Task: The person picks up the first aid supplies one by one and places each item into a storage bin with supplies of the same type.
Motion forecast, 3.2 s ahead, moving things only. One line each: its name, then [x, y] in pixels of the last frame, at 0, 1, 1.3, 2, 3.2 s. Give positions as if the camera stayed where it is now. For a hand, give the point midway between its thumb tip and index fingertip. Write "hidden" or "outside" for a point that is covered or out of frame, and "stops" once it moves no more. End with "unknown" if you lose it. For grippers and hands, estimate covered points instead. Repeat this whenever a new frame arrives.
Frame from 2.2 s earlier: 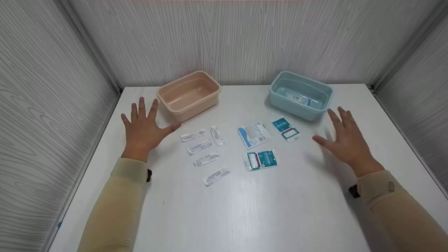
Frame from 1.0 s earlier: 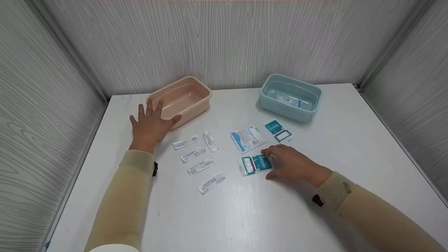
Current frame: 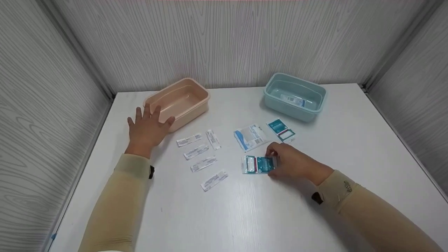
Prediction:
peach plastic bin: [177, 104] [171, 109] [169, 111] [167, 113] [164, 118]
teal and white packet with clear edges: [258, 165] [269, 166] [270, 163] [295, 123] [301, 103]
right hand: [263, 161] [270, 165] [272, 162] [296, 124] [311, 90]

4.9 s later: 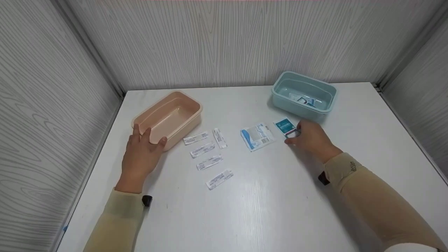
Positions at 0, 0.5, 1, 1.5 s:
small teal and white packet: [288, 129] [288, 129] [294, 121] [310, 97]
right hand: [287, 134] [289, 133] [295, 125] [312, 103]

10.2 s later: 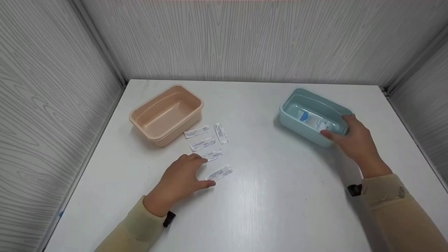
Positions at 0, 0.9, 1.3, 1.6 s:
left hand: [208, 169] [206, 174] [204, 179] [200, 176]
right hand: [329, 119] [330, 124] [332, 125] [333, 127]

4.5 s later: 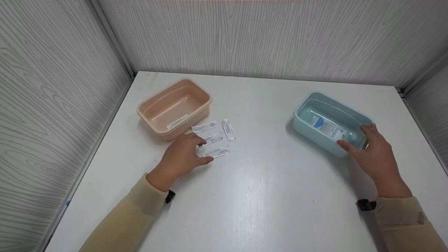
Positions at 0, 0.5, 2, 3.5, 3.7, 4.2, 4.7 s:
white wrapped adhesive bandage: [217, 153] [217, 153] [208, 141] [173, 117] stops
left hand: [206, 148] [205, 153] [200, 143] [163, 107] [168, 111] [197, 130] [203, 138]

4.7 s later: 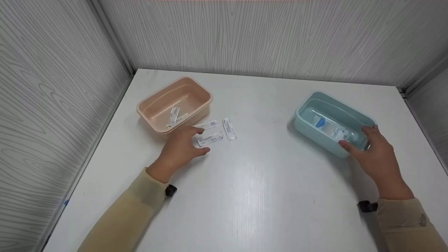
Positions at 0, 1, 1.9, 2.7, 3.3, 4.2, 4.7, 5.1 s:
white wrapped adhesive bandage: [211, 140] [211, 141] [211, 136] [175, 107] [173, 113] stops
left hand: [203, 138] [202, 141] [202, 137] [169, 109] [157, 101] [206, 116] [226, 122] [227, 123]

